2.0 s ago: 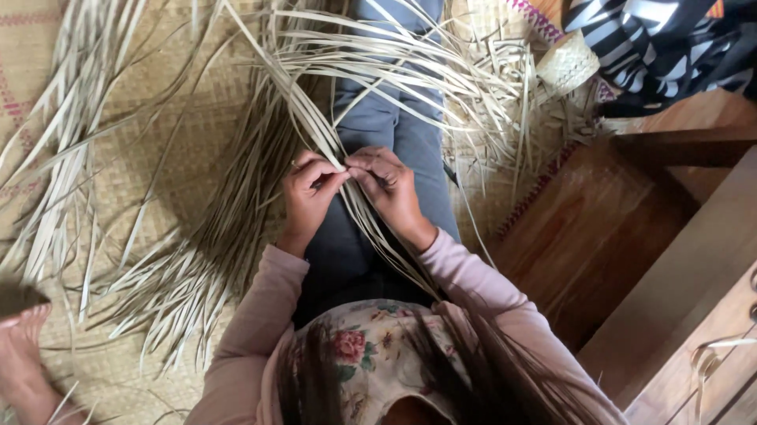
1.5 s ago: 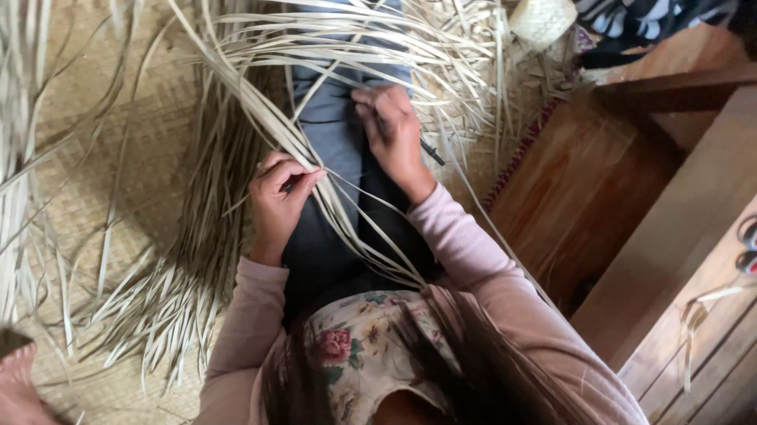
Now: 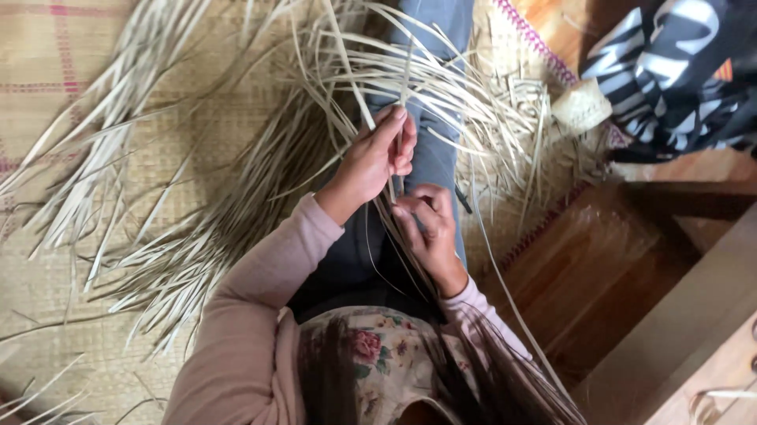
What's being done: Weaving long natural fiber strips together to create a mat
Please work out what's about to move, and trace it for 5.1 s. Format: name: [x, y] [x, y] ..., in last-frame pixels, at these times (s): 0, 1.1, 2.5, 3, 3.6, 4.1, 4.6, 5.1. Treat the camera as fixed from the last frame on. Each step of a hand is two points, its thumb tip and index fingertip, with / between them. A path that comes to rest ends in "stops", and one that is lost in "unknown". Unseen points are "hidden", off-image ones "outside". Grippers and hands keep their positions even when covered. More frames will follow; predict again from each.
partly woven bundle of fiber strips: [381, 189] [381, 189] [371, 141] [375, 152] [371, 161] [376, 156] [376, 164] [376, 166]
long pale fiber strip: [405, 100] hidden [380, 134] hidden hidden hidden hidden hidden
right hand: [396, 208]/[397, 204] [395, 166]/[389, 156] [402, 274]/[386, 220] [384, 160]/[376, 143] [374, 169]/[367, 157] [376, 149]/[377, 141] [376, 169]/[377, 165] [389, 172]/[378, 166]

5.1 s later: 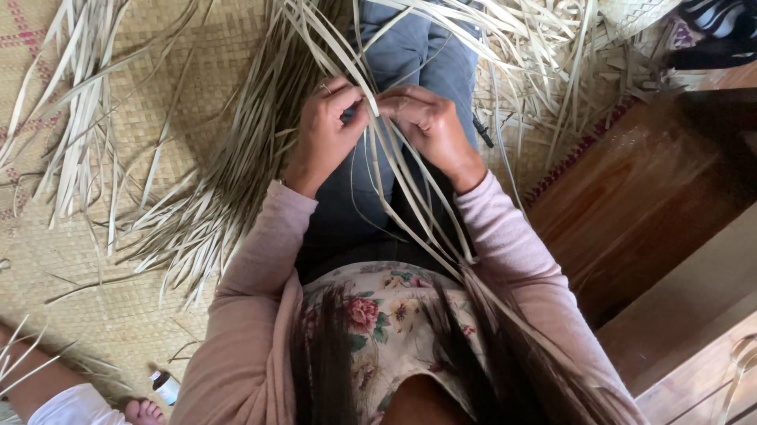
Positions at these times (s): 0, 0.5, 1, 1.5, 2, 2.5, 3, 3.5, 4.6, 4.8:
partly woven bundle of fiber strips: [371, 106] [376, 102] [371, 103] [373, 103] [372, 108] [380, 103] [376, 107] [375, 103] [377, 84] [377, 84]
long pale fiber strip: hidden hidden hidden hidden hidden hidden hidden [439, 14] [420, 120] [424, 122]
left hand: [364, 105]/[366, 99] [378, 99]/[380, 90] [375, 101]/[368, 101] [375, 93]/[358, 102] [376, 94]/[360, 105] [378, 93]/[376, 104] [374, 106]/[368, 110] [375, 101]/[363, 108] [423, 126]/[423, 125] [425, 135]/[428, 133]
right hand: [388, 113]/[375, 107] [383, 93]/[382, 80] [380, 121]/[375, 108] [386, 108]/[399, 100] [364, 134]/[359, 125] [399, 171]/[398, 168] [475, 62]/[477, 52] [437, 23]/[439, 21] [412, 163]/[409, 101] [411, 156]/[412, 118]

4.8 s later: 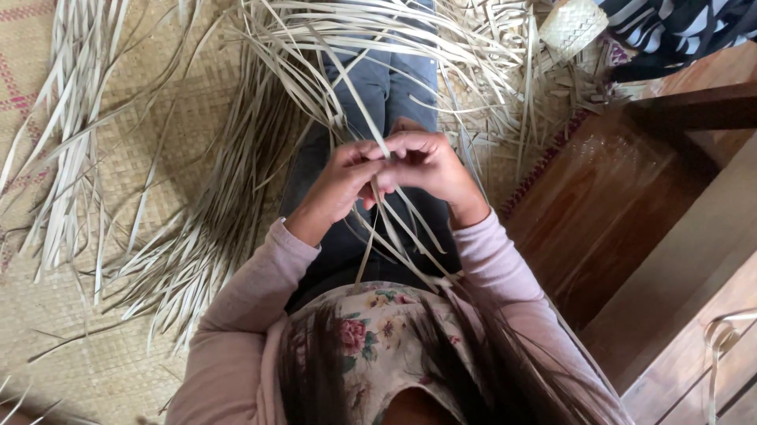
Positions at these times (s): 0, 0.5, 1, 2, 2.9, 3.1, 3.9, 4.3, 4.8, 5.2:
long pale fiber strip: [386, 153] [400, 164] [416, 158] [413, 148] [389, 150] [387, 155] [372, 120] [378, 127] [389, 137] [283, 145]
left hand: [389, 165]/[392, 163] [402, 163]/[397, 167] [381, 130]/[385, 134] [335, 199]/[340, 217] [382, 164]/[377, 163] [381, 171]/[370, 177] [337, 144]/[344, 159] [339, 146]/[348, 154] [345, 171]/[350, 167] [268, 185]/[276, 180]
right hand: [378, 185]/[374, 151] [392, 140]/[379, 141] [400, 142]/[382, 111] [481, 72]/[450, 92] [383, 153]/[381, 147] [380, 150]/[380, 149] [366, 159]/[366, 152] [366, 163]/[362, 150] [427, 120]/[413, 117] [564, 84]/[562, 71]

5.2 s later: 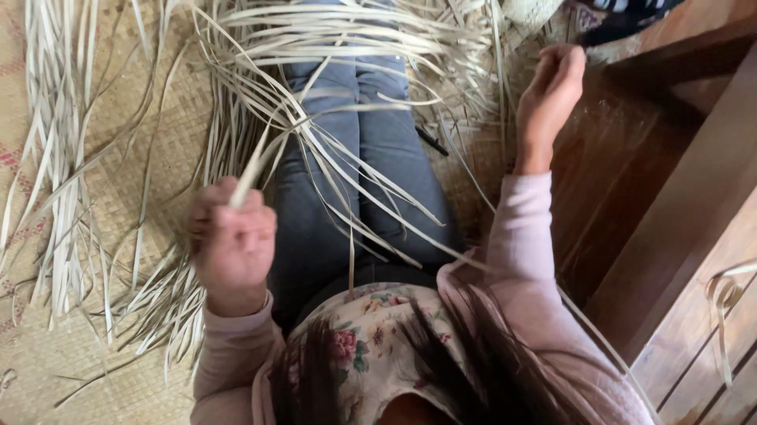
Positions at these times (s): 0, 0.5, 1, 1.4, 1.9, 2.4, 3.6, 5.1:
partly woven bundle of fiber strips: [302, 124] [302, 124] [302, 124] [302, 124] [283, 125] [288, 111] [296, 153] [307, 144]
long pale fiber strip: [252, 168] [337, 172] [336, 151] [207, 149] [285, 118] hidden hidden hidden
left hand: [243, 209]/[249, 203] [343, 202]/[342, 214] [338, 173]/[356, 174] [212, 185]/[201, 207] [280, 123]/[286, 111] [281, 108]/[277, 116] [294, 155]/[295, 162] [309, 154]/[307, 151]
right hand: [536, 67]/[532, 54] [358, 178]/[355, 179] [335, 180]/[338, 176] [386, 126]/[383, 93] [299, 134]/[281, 104] [333, 251]/[298, 213] [299, 165]/[292, 149] [303, 138]/[295, 127]

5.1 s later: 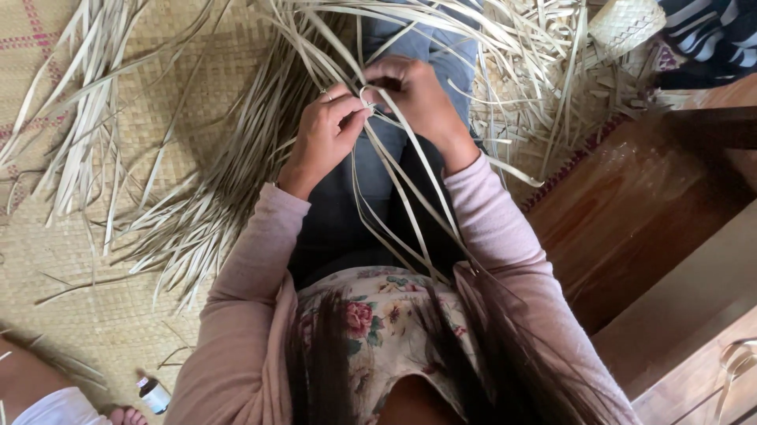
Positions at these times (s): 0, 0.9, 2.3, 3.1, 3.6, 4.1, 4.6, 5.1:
partly woven bundle of fiber strips: [367, 104] [371, 108] [376, 111] [365, 124] [360, 115] [372, 130] [433, 100] [431, 182]
left hand: [367, 114]/[366, 111] [368, 108]/[362, 105] [372, 124]/[373, 108] [305, 70]/[343, 110] [364, 121]/[355, 105] [360, 152]/[379, 91] [353, 83]/[366, 74] [362, 138]/[364, 85]
right hand: [367, 96]/[363, 82] [382, 109]/[379, 102] [370, 121]/[377, 103] [356, 149]/[364, 100] [356, 146]/[364, 91] [364, 148]/[359, 112] [531, 112]/[514, 88] [456, 210]/[455, 201]

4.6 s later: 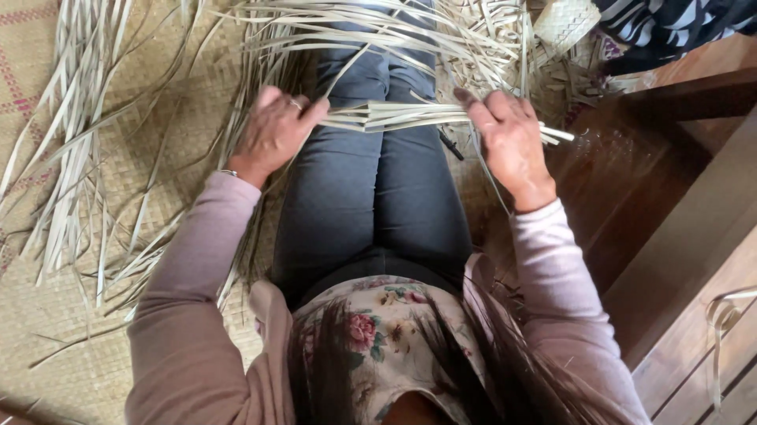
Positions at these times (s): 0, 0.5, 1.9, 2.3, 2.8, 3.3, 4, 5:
partly woven bundle of fiber strips: [369, 116] [373, 193] [370, 199] stops
long pale fiber strip: hidden hidden [450, 68] [435, 122] [420, 95] [423, 96] [355, 100] [352, 103]
left hand: [312, 113]/[322, 102] [325, 161]/[320, 113] [413, 86]/[414, 74] [435, 91]/[445, 90] [405, 127]/[414, 127] [380, 156]/[396, 156] [346, 167]/[360, 169] [311, 176]/[319, 179]
right hand: [475, 114]/[456, 95] [425, 215]/[425, 207] [458, 67]/[455, 69] [444, 129]/[451, 105] [415, 104]/[419, 107] [424, 93]/[423, 94] [356, 34]/[348, 33] unknown

